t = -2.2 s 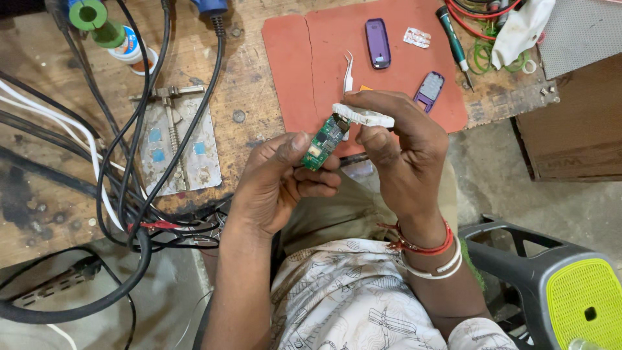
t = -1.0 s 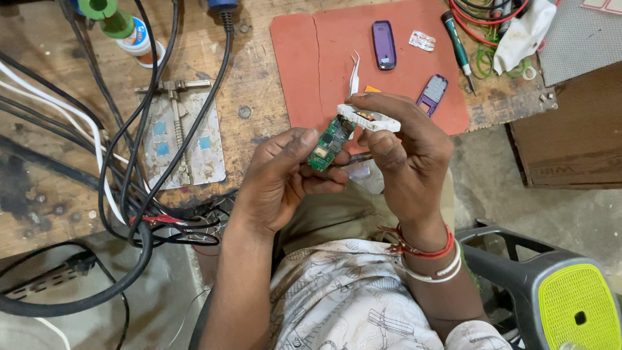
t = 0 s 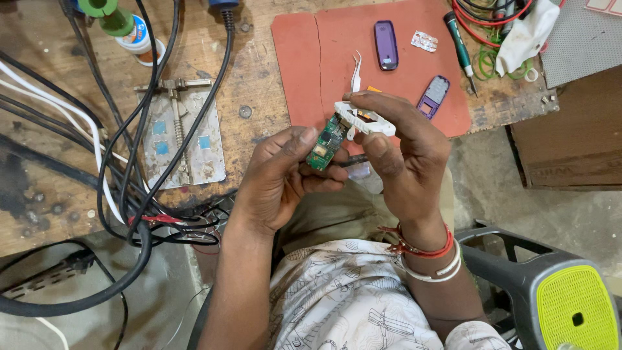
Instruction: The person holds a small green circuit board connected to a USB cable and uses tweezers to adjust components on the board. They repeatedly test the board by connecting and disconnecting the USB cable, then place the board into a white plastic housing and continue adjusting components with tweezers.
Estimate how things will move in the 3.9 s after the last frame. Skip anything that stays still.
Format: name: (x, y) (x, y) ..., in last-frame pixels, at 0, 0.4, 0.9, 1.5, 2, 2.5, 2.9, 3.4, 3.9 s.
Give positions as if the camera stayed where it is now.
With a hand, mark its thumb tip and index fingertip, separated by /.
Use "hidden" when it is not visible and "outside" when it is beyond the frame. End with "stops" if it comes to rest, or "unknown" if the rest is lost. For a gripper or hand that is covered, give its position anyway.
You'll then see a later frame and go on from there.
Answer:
small green circuit board: (328, 143) (325, 144) (322, 146) (321, 116) (319, 118) (315, 117) (311, 121) (321, 118) (313, 123)
white plastic phone housing: (364, 120) (361, 122) (361, 127) (339, 120) (336, 132) (338, 127) (336, 137) (339, 139) (340, 131)
left hand: (305, 130)/(328, 139) (301, 130)/(325, 139) (301, 133)/(321, 143) (310, 143)/(305, 129) (311, 142)/(300, 126) (309, 139)/(299, 126) (314, 138)/(289, 104) (317, 142)/(301, 106) (310, 149)/(292, 107)
right hand: (373, 136)/(361, 106) (371, 143)/(360, 107) (376, 152)/(357, 109) (341, 142)/(355, 89) (345, 140)/(344, 95) (340, 141)/(347, 91) (338, 141)/(348, 93) (346, 139)/(357, 97) (348, 128)/(354, 93)

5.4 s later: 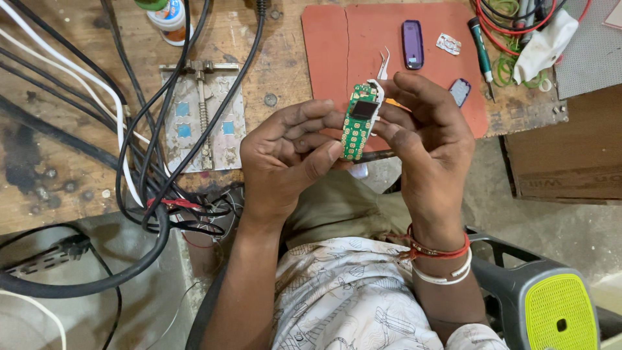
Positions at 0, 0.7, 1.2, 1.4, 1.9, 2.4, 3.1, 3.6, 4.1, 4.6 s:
small green circuit board: (359, 122) (363, 123) (370, 124) (370, 123) (371, 127) (373, 133) (373, 118) (373, 121) (372, 121) (356, 128)
white plastic phone housing: (373, 109) (363, 117) (356, 124) (353, 126) (357, 124) (349, 112) (347, 99) (349, 103) (346, 103) (335, 109)
left hand: (335, 144)/(328, 105) (338, 147)/(330, 105) (331, 134)/(343, 136) (336, 139)/(370, 164) (340, 138)/(375, 157) (350, 147)/(361, 154) (343, 139)/(357, 136) (344, 138)/(365, 140) (340, 139)/(361, 134) (336, 134)/(351, 142)
right hand: (387, 128)/(404, 84) (347, 166)/(428, 65) (349, 163)/(444, 62) (351, 162)/(444, 70) (350, 162)/(444, 74) (358, 168)/(431, 76) (360, 154)/(442, 71) (358, 156)/(444, 79) (358, 156)/(439, 84) (339, 164)/(424, 89)

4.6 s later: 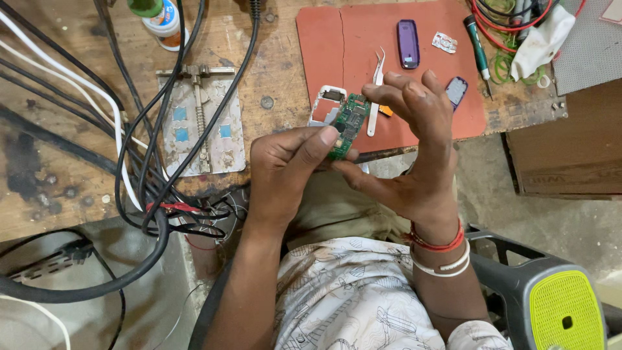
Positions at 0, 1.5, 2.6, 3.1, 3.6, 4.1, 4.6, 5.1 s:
small green circuit board: (348, 126) (329, 130) (338, 108) (338, 110) (339, 111) (348, 113) (348, 117) (354, 117)
white plastic phone housing: (327, 108) (313, 107) (320, 94) (320, 101) (322, 102) (331, 97) stops
left hand: (329, 133)/(345, 141) (306, 126)/(331, 140) (315, 114)/(315, 114) (313, 125)/(298, 94) (318, 122)/(309, 92) (323, 116)/(341, 122) (327, 123)/(347, 132) (329, 124)/(348, 133)
right hand: (332, 162)/(411, 85) (320, 163)/(391, 91) (331, 143)/(398, 65) (333, 141)/(395, 60) (333, 146)/(394, 64) (340, 151)/(408, 76) (339, 155)/(409, 81) (343, 156)/(412, 79)

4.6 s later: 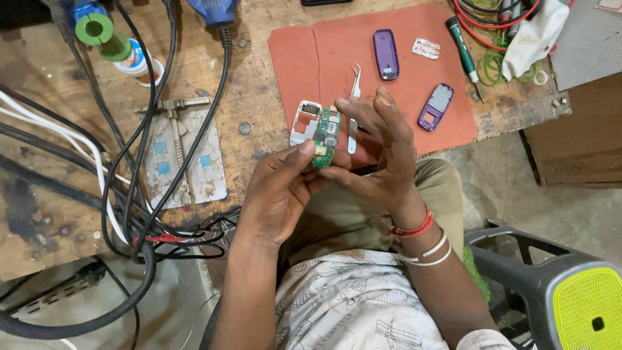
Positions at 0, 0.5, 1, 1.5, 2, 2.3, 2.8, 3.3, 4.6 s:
small green circuit board: (326, 137) (331, 137) (330, 134) (331, 136) (331, 136) (332, 136) (332, 136) (332, 136) (314, 123)
white plastic phone housing: (305, 123) (309, 122) (309, 121) (309, 121) (310, 121) (311, 122) (312, 120) (312, 121) (289, 114)
curved metal tweezers: (354, 111) (354, 111) (354, 111) (354, 111) (354, 111) (354, 111) (354, 111) (354, 111) (390, 105)
left hand: (305, 145)/(328, 151) (306, 146)/(329, 151) (306, 146)/(330, 151) (306, 146)/(331, 151) (307, 146)/(332, 149) (308, 145)/(333, 143) (307, 145)/(330, 141) (307, 146)/(331, 141) (297, 140)/(316, 125)
right hand: (322, 175)/(379, 99) (326, 175)/(382, 96) (325, 175)/(384, 97) (322, 176)/(384, 102) (322, 175)/(385, 101) (322, 175)/(385, 103) (322, 176)/(385, 103) (322, 172)/(383, 101) (380, 112)/(392, 98)

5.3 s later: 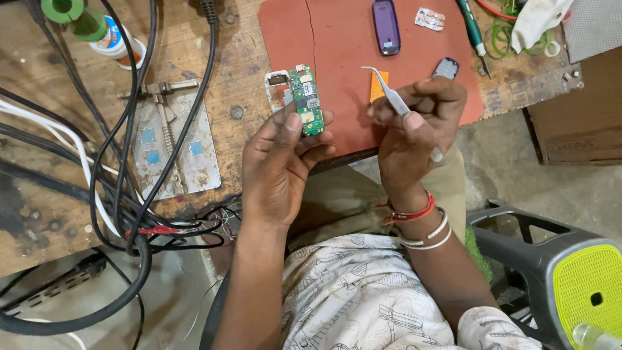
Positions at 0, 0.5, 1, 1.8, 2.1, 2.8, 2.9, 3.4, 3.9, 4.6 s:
small green circuit board: (306, 100) (306, 96) (303, 113) (315, 136) (314, 157) (333, 158) (334, 157) (338, 155) (338, 155) (330, 152)
white plastic phone housing: (279, 91) (278, 83) (274, 99) (278, 118) (265, 138) (282, 142) (284, 142) (288, 142) (291, 142) (284, 141)
curved metal tweezers: (400, 107) (369, 141) (382, 149) (399, 132) (424, 196) (418, 224) (419, 224) (412, 226) stops
left hand: (289, 120)/(305, 104) (292, 116)/(306, 106) (289, 130)/(302, 121) (300, 160)/(323, 153) (300, 180)/(321, 165) (312, 189)/(345, 177) (314, 187)/(345, 175) (316, 191)/(347, 173) (316, 187)/(346, 174) (307, 187)/(338, 175)
right hand: (408, 117)/(419, 94) (350, 139)/(369, 116) (364, 145)/(386, 131) (386, 137)/(405, 118) (400, 202)/(443, 179) (391, 230)/(431, 212) (390, 232)/(430, 213) (378, 240)/(421, 226) (368, 238)/(407, 225) (380, 236)/(402, 220)

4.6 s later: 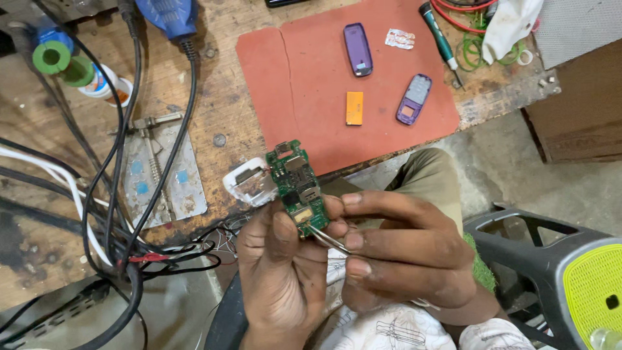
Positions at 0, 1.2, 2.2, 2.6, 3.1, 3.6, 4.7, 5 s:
small green circuit board: (296, 189) (297, 185) (316, 190) (315, 190) (312, 186) (312, 183) stops
white plastic phone housing: (250, 182) (254, 177) (280, 166) (279, 165) (275, 163) stops
curved metal tweezers: (372, 268) (382, 257) (394, 243) (390, 241) (385, 238) (382, 235) stops
left hand: (274, 226)/(307, 210) (279, 220)/(309, 207) (273, 212)/(316, 218) (272, 212)/(316, 218) (270, 210)/(313, 213) (273, 208)/(313, 210) stops
right hand: (341, 277)/(358, 262) (345, 268)/(369, 245) (378, 238)/(392, 232) (375, 231)/(389, 231) (361, 234)/(382, 227) (364, 243)/(374, 226) (356, 242)/(371, 223) (358, 248)/(371, 224)

